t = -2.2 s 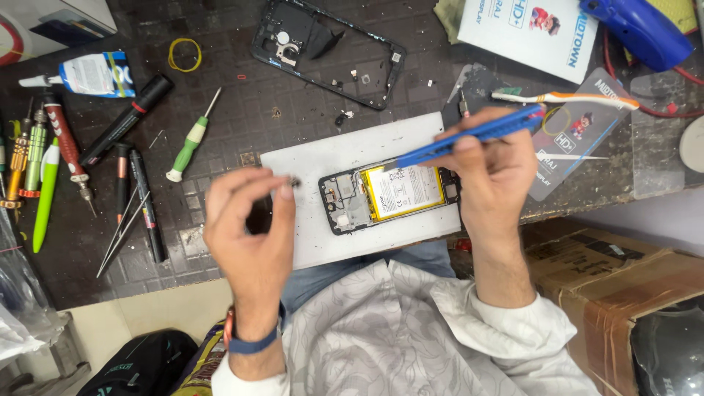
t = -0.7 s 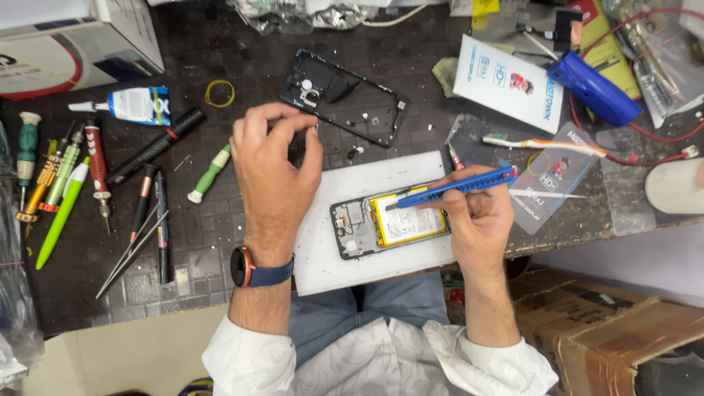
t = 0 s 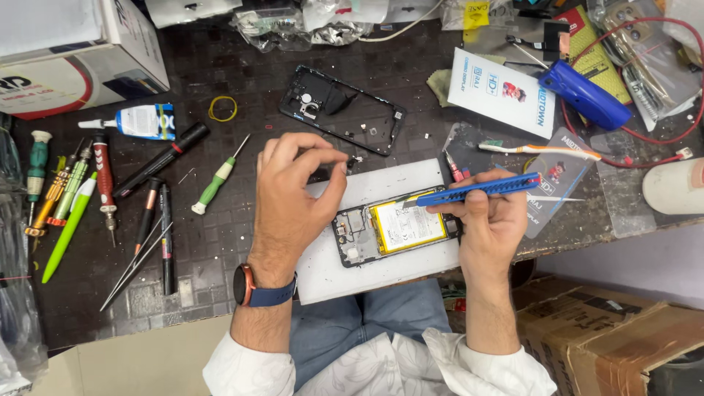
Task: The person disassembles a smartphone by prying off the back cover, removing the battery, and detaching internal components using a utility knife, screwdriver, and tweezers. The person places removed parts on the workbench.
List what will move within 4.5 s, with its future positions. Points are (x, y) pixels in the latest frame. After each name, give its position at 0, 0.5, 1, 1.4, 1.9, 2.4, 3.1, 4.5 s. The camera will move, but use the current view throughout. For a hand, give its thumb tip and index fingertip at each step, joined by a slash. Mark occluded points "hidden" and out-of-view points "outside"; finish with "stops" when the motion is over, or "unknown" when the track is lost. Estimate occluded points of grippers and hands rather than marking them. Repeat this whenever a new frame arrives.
blue utility knife: (475, 190) (498, 193) (482, 193) (471, 193) (460, 208) (443, 225) (404, 192) (378, 169)
opened smartphone chassis: (395, 225) (395, 225) (395, 225) (395, 225) (388, 225) (382, 234) (379, 235) (385, 240)
left hand: (342, 169)/(341, 160) (337, 165)/(336, 157) (330, 159)/(329, 152) (359, 260)/(341, 204) (370, 270)/(347, 206) (361, 277)/(343, 215) (361, 279)/(342, 217) (302, 225)/(312, 210)
right hand: (477, 190)/(483, 178) (499, 197)/(506, 182) (484, 198)/(491, 182) (467, 192)/(477, 182) (451, 216)/(466, 201) (439, 232)/(450, 213) (403, 202)/(411, 167) (372, 177)/(387, 153)

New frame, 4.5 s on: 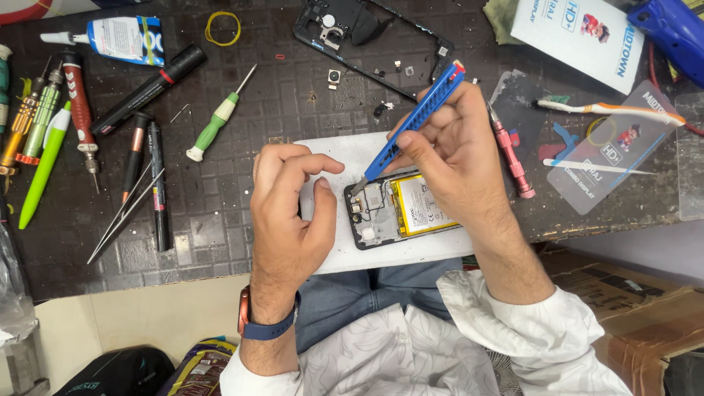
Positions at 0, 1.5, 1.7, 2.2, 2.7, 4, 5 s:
blue utility knife: (412, 123) (370, 101) (366, 107) (365, 108) (359, 111) (367, 109) (445, 54)
small metal component with copper flex tab: (356, 207) (356, 207) (356, 207) (356, 207) (356, 207) (365, 213) (345, 93)
left hand: (318, 184)/(332, 168) (313, 183)/(332, 164) (314, 181)/(331, 161) (313, 186)/(332, 160) (309, 193)/(335, 160) (358, 218)/(350, 209) (340, 76)/(334, 68)
right hand: (405, 133)/(426, 103) (367, 107)/(362, 71) (364, 117)/(361, 81) (361, 120)/(360, 80) (355, 117)/(351, 78) (361, 112)/(354, 75) (493, 5)/(466, 17)

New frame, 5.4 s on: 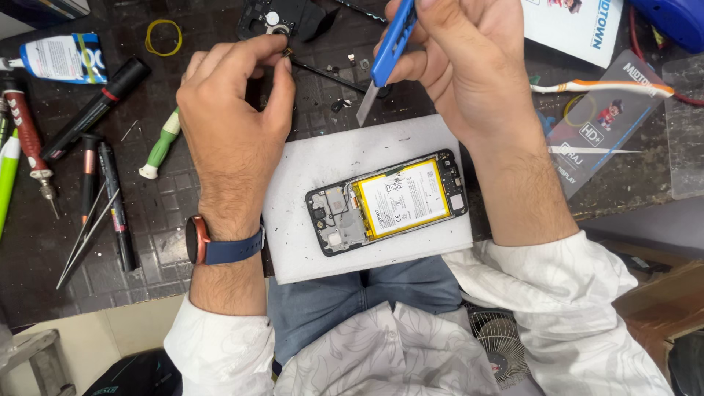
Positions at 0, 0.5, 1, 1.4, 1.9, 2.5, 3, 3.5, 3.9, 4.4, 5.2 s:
blue utility knife: (393, 46) (446, 39) (440, 163) (388, 166) (504, 195) hidden hidden (459, 13) (437, 174) (351, 205) (408, 147)
yellow-edged phone battery: (401, 198) (401, 198) (401, 198) (385, 206) (408, 194) (476, 27) (446, 15) outside stops
small metal component with copper flex tab: (287, 51) (296, 79) stops
thin black antenna cable: (338, 213) (338, 213) (338, 213) (338, 213) (338, 213) hidden hidden hidden hidden hidden (358, 178)
left hand: (278, 67)/(279, 52) (305, 91)/(299, 79) (390, 217)/(359, 165) (371, 256)/(347, 180) (374, 254)/(350, 186) (371, 255)/(347, 188) (371, 254)/(348, 185) (372, 253)/(352, 184) (376, 256)/(352, 181) (316, 237)/(309, 153) (326, 216)/(323, 168)
right hand: outside/(409, 5) outside (424, 191)/(420, 153) (382, 178)/(391, 166) (472, 188)/(491, 186) outside unknown

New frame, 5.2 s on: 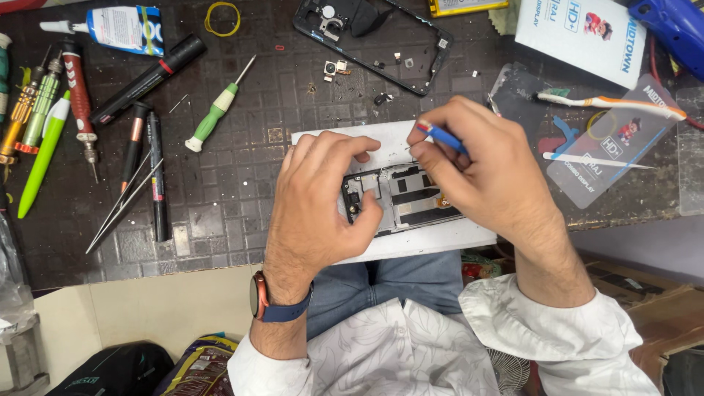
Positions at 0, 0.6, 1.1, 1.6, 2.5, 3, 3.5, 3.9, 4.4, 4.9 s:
blue utility knife: (444, 139) (564, 107) (654, 115) (596, 115) (521, 108) stops
pink precision screwdriver: (493, 108) (493, 108) (493, 108) (493, 108) (493, 108) (582, 158) (570, 190) (584, 205) (577, 213) (546, 216)
thin black antenna cable: (396, 164) (473, 137) (554, 124) (443, 139) stops
left hand: (365, 197)/(370, 149) (379, 172)/(377, 161) (379, 172)/(378, 160) (389, 176)/(382, 159) (390, 233)/(391, 161) (389, 237)/(394, 168) (386, 239)/(391, 180) (387, 239)/(388, 184) (387, 240)/(387, 187) (390, 229)/(391, 181)
right hand: (417, 150)/(425, 135) (524, 108)/(528, 109) (623, 101)/(612, 113) (577, 125)/(595, 91) (513, 176)/(538, 167) (577, 167)/(596, 169) (539, 194)/(591, 162) (510, 208)/(600, 186) (500, 210)/(589, 190) (494, 210)/(552, 198)

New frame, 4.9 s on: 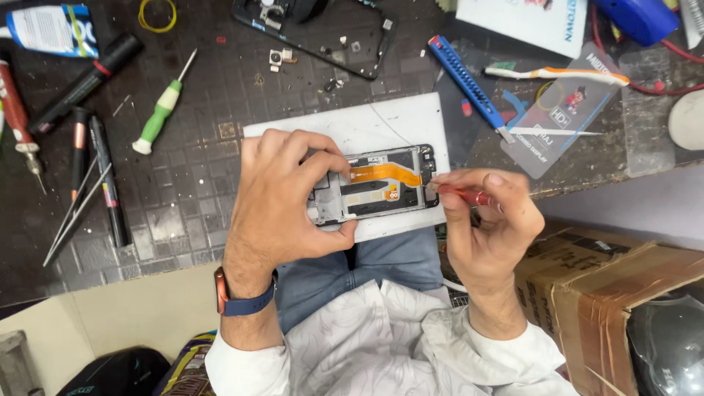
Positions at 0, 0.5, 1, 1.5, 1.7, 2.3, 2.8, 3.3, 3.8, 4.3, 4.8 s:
opened smartphone chassis: (371, 185) (364, 192) (364, 190) (365, 191) (365, 193) (365, 190) (366, 191) (365, 190) (363, 193) (389, 246) (380, 218)
pink precision screwdriver: (471, 197) (454, 183) (461, 184) (450, 193) (449, 187) (456, 185) (460, 188) (401, 161) (346, 149) (437, 213) (492, 198)
left hand: (347, 225)/(341, 177) (346, 232)/(338, 185) (347, 232)/(340, 183) (346, 231)/(339, 183) (346, 232)/(339, 184) (346, 231)/(339, 183) (348, 230)/(339, 182) (347, 229)/(338, 181) (346, 231)/(337, 179) (374, 281)/(369, 236) (359, 257)/(353, 210)
right hand: (444, 195)/(492, 177) (450, 184)/(478, 152) (450, 186)/(492, 160) (446, 194)/(487, 188) (449, 189)/(486, 180) (452, 190)/(498, 187) (443, 194)/(508, 182) (443, 186)/(471, 169) (356, 169)/(359, 146) (443, 225)/(449, 210) (468, 209)/(546, 184)

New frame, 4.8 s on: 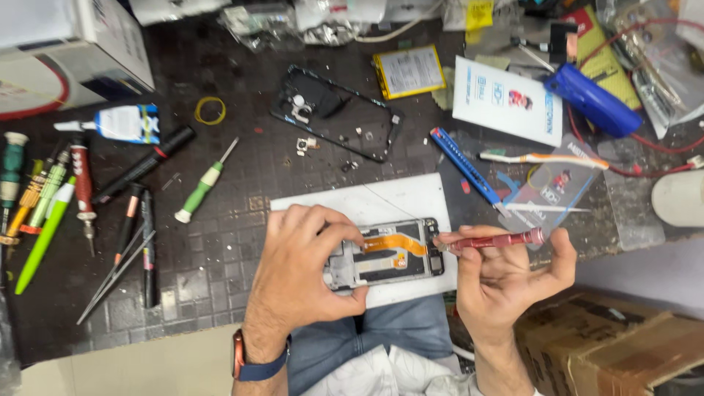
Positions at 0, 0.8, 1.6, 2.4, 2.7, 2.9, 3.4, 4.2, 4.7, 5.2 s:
opened smartphone chassis: (382, 253) (374, 227) stops
pink precision screwdriver: (491, 241) (486, 220) (471, 239) (455, 234) (458, 230) (464, 231) (465, 225) (470, 232) (470, 235) (474, 230)
left hand: (360, 290)/(355, 244) (352, 266)/(348, 218) (351, 266)/(346, 220) (350, 266)/(345, 219) (350, 266)/(345, 219) (351, 267)/(346, 221) stops
right hand: (469, 246)/(544, 228) (462, 222)/(537, 209) (446, 236)/(510, 237) (460, 237)/(473, 221) (466, 237)/(469, 215) (461, 241)/(475, 213) (458, 240)/(469, 202) (468, 246)/(473, 215) (467, 253)/(469, 215) (484, 242)/(494, 217)

